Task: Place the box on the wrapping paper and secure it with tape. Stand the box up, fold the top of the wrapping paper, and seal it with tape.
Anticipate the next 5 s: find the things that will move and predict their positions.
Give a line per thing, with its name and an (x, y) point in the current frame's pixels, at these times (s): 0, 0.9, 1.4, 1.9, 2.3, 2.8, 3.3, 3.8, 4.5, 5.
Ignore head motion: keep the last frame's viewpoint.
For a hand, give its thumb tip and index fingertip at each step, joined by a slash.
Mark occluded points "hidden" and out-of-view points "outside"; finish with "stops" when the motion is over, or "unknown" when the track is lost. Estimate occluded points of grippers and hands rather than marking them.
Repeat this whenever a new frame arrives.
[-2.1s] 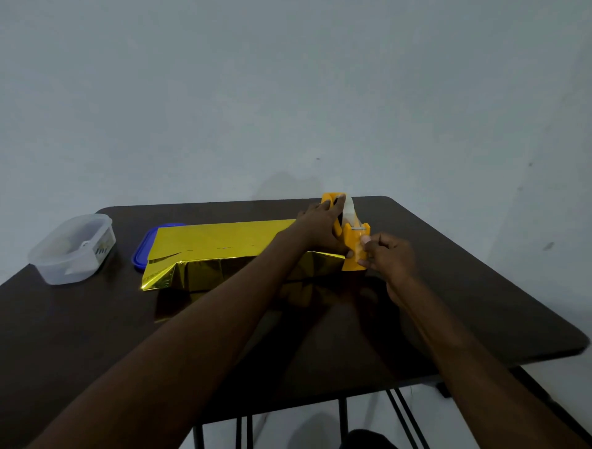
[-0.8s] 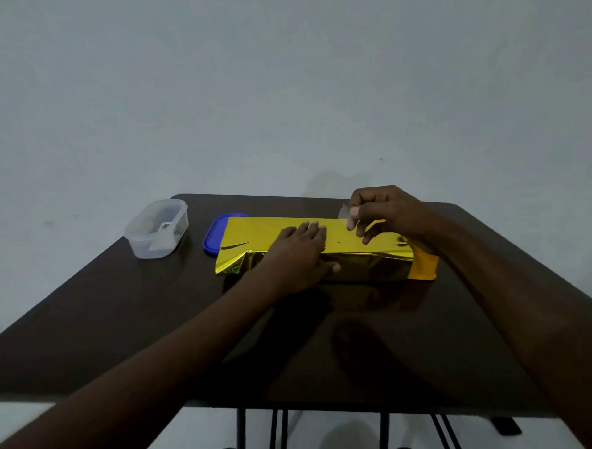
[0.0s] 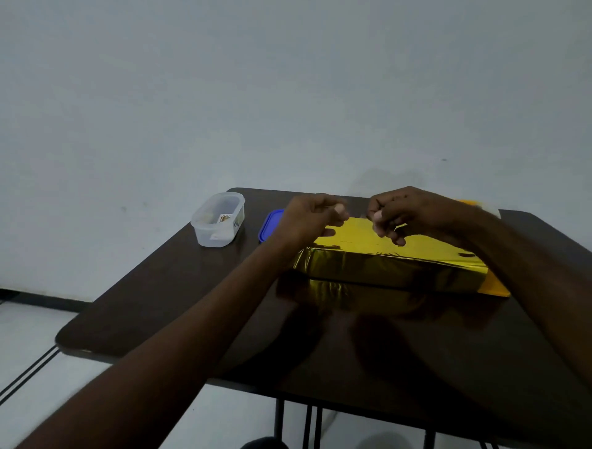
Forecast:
box wrapped in gold foil paper: (393, 255) (393, 255) (393, 255) (393, 255) (393, 255) (393, 255) (400, 240) (377, 250) (396, 140) (397, 181)
strip of clear tape: (360, 213) (350, 218) (346, 233) (344, 242) (353, 244) hidden hidden hidden hidden hidden
left hand: (339, 209)/(341, 207) (340, 219)/(328, 213) (342, 231)/(324, 223) (338, 238)/(310, 232) (351, 253)/(352, 233) (361, 220)/(353, 216) (382, 219)/(372, 231) (368, 215)/(346, 232) (367, 148)/(357, 135) (360, 186)/(355, 165)
right hand: (376, 219)/(376, 226) (360, 225)/(357, 223) (354, 236)/(353, 228) (352, 242)/(374, 236) (357, 256)/(352, 236) (381, 254)/(379, 221) (396, 257)/(386, 232) (405, 232)/(407, 261) (404, 145)/(423, 123) (408, 203)/(403, 170)

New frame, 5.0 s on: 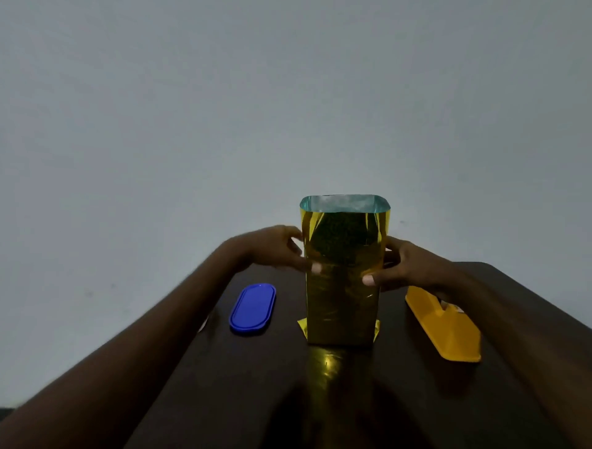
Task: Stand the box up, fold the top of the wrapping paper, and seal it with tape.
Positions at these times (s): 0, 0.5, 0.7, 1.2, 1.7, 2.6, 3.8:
left hand: (319, 271)/(315, 247) (382, 221)/(370, 216) (393, 196)/(371, 203) (369, 234)/(354, 218) (336, 232)/(339, 209) (312, 231)/(312, 230) (333, 238)/(335, 225)
right hand: (365, 282)/(358, 248) (366, 271)/(359, 244) (366, 270)/(359, 245) (368, 271)/(358, 243) (366, 273)/(359, 244) (365, 272)/(362, 251) (351, 256)/(351, 251)

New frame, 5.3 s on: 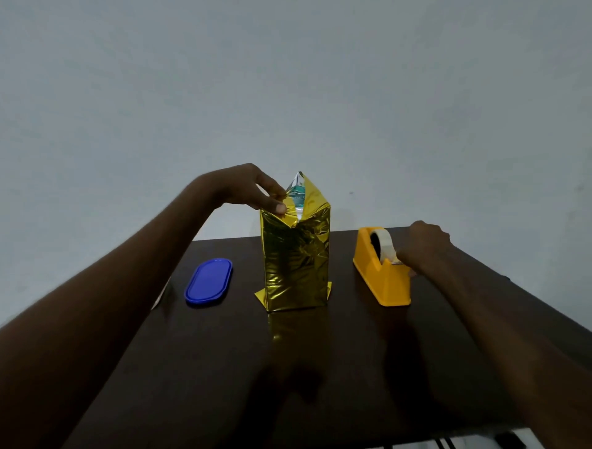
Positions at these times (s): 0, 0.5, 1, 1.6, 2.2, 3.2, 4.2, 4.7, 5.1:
strip of clear tape: hidden hidden (401, 255) (402, 268) (398, 274) (294, 184) (300, 198) stops

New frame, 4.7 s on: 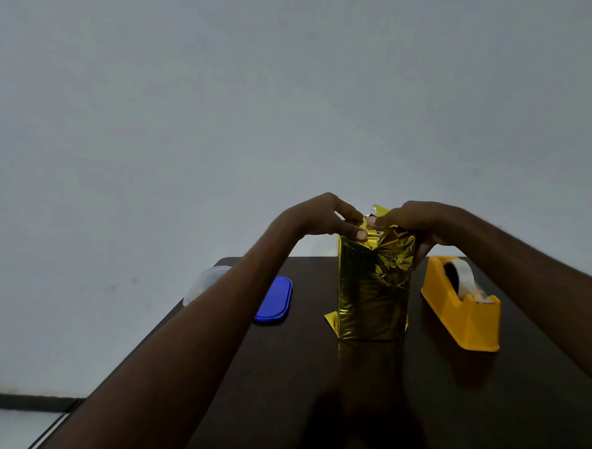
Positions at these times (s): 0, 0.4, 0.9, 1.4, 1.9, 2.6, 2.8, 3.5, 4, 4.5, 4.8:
box wrapped in gold foil paper: (374, 279) (374, 278) (372, 277) (371, 280) (371, 278) (375, 290) (376, 291) (384, 291) (379, 295) stops
left hand: (361, 232)/(361, 216) (361, 232)/(361, 216) (367, 232)/(356, 214) (354, 221)/(356, 222) (364, 226)/(365, 212) (388, 207)/(381, 199) (386, 223)/(375, 208) (381, 192)/(372, 191) (348, 230)/(348, 232) (349, 228)/(356, 227) (353, 230)/(357, 230)
right hand: (369, 223)/(388, 235) (366, 222)/(388, 231) (389, 196)/(399, 219) (387, 220)/(375, 216) (383, 245)/(388, 225) (399, 235)/(405, 232) (402, 242)/(407, 237) (416, 213)/(408, 236) (404, 222)/(418, 241) (412, 236)/(399, 231) (388, 234)/(385, 222)

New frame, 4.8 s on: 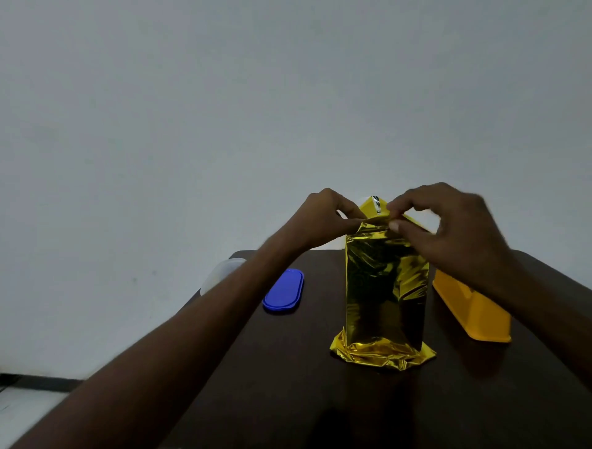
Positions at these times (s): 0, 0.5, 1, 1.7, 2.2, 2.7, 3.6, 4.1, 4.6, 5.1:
strip of clear tape: hidden hidden hidden hidden hidden hidden (496, 278) (499, 305) (497, 304) (494, 310)
left hand: (361, 222)/(365, 221) (372, 226)/(367, 223) (373, 225)/(374, 224) (380, 236)/(378, 223) (380, 234)/(379, 221) (387, 234)/(387, 218) stops
right hand: (393, 224)/(392, 213) (392, 237)/(392, 232) (393, 260)/(391, 260) (393, 262)/(389, 261) (475, 239)/(469, 244) (482, 279)/(498, 276) (501, 281)/(511, 279) (502, 308)/(502, 312) (495, 311)/(498, 317) (494, 316)/(495, 319)

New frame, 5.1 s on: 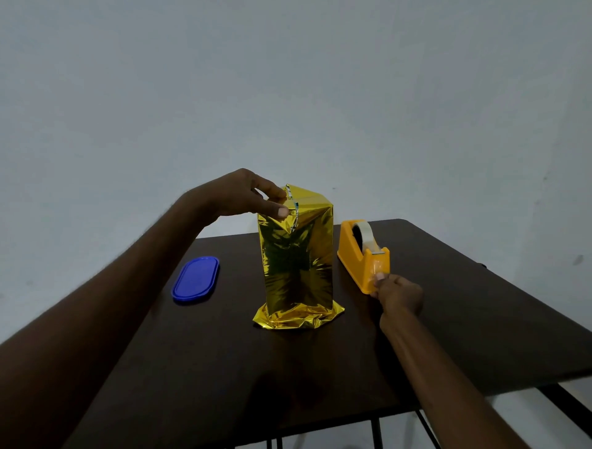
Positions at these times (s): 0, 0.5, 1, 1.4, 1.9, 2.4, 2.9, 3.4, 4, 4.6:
strip of clear tape: (378, 268) (363, 225) (298, 188) (292, 200) (301, 200) (300, 202) hidden hidden hidden hidden
left hand: (286, 209)/(288, 195) (284, 210)/(287, 194) (284, 211)/(286, 195) (284, 211)/(286, 196) (285, 212)/(285, 197) (284, 211)/(284, 197) (285, 203)/(284, 193) (284, 222)/(283, 196) (267, 197)/(260, 208) (258, 203)/(244, 186)
right hand: (378, 272)/(379, 275) (366, 223)/(363, 230) (296, 187)/(314, 195) (286, 201)/(310, 196) (305, 195)/(328, 197) (291, 197)/(302, 206) (311, 189)/(309, 197) (313, 209)/(302, 197) (325, 177)/(311, 195) (267, 198)/(281, 197)

